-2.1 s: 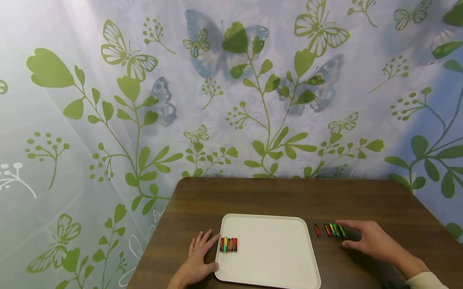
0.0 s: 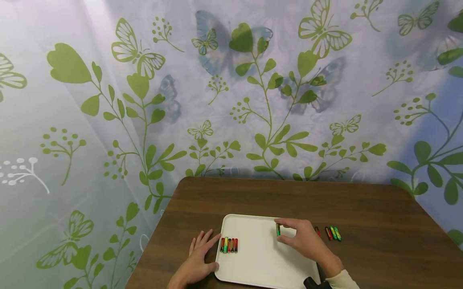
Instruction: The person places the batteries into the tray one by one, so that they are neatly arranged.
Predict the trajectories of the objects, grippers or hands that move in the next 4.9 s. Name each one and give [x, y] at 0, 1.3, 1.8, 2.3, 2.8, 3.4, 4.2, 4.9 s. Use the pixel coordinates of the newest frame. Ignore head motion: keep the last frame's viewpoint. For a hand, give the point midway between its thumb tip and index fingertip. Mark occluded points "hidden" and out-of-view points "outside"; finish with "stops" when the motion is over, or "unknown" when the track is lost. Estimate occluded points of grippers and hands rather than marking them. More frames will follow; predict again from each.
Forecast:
green and yellow battery: [279, 230] [232, 231] [235, 234] stops
left hand: [223, 252] [218, 238] [219, 238] unknown
right hand: [279, 230] [234, 233] [238, 227] [256, 221] [283, 221] [315, 225] [328, 226] [330, 227]

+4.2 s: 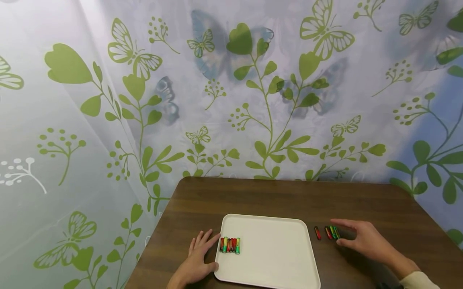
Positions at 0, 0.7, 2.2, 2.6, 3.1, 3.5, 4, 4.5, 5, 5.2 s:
green and yellow battery: [336, 233] [336, 233] [336, 233] [310, 236] [278, 236] [257, 242] [244, 246] [243, 247] stops
right hand: [337, 234] [339, 235] [334, 234] [311, 236] [278, 238] [257, 243] [245, 249] [243, 250] [251, 244] [255, 244]

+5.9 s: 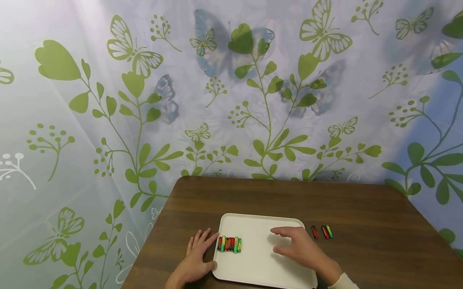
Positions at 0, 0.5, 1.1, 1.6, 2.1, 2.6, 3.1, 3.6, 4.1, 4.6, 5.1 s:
green and yellow battery: [330, 232] [330, 232] [330, 232] [330, 232] [330, 232] [330, 232] [326, 235] [303, 235] [276, 231] [254, 234] [247, 240]
right hand: [276, 242] [298, 241] [322, 244] [335, 240] [330, 234] [330, 234] [326, 237] [303, 235] [276, 232] [255, 234] [246, 242]

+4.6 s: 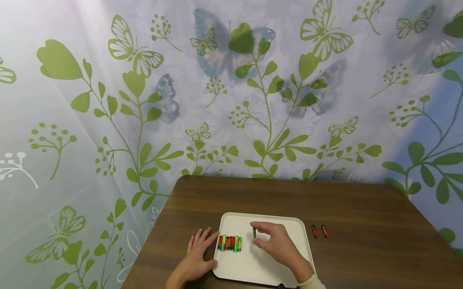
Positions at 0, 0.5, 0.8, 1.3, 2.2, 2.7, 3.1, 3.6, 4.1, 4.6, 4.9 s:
green and yellow battery: [255, 233] [247, 239] [244, 242] stops
right hand: [255, 233] [246, 241] [245, 244] [242, 246] [257, 235] [275, 232] [291, 234] [316, 235] [326, 234] stops

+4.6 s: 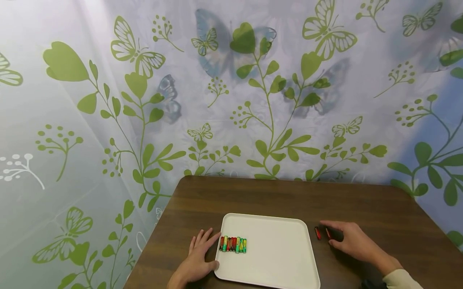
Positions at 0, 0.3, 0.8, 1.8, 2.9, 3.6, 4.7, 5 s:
red and black battery: [328, 233] [328, 234] [315, 232] [255, 243] [248, 246] stops
right hand: [328, 235] [329, 235] [314, 233] [256, 245] [254, 245] [279, 239] [320, 236] [320, 236]

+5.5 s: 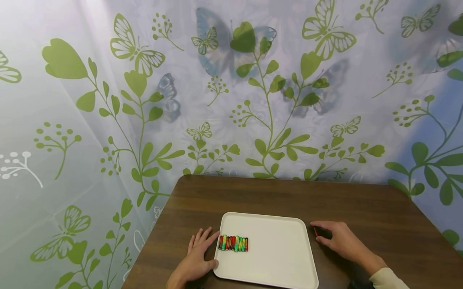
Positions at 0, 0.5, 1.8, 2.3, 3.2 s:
red and black battery: [315, 232] [306, 230] [253, 243] [250, 244] [250, 246]
right hand: [317, 233] [308, 232] [253, 245] [250, 247] unknown

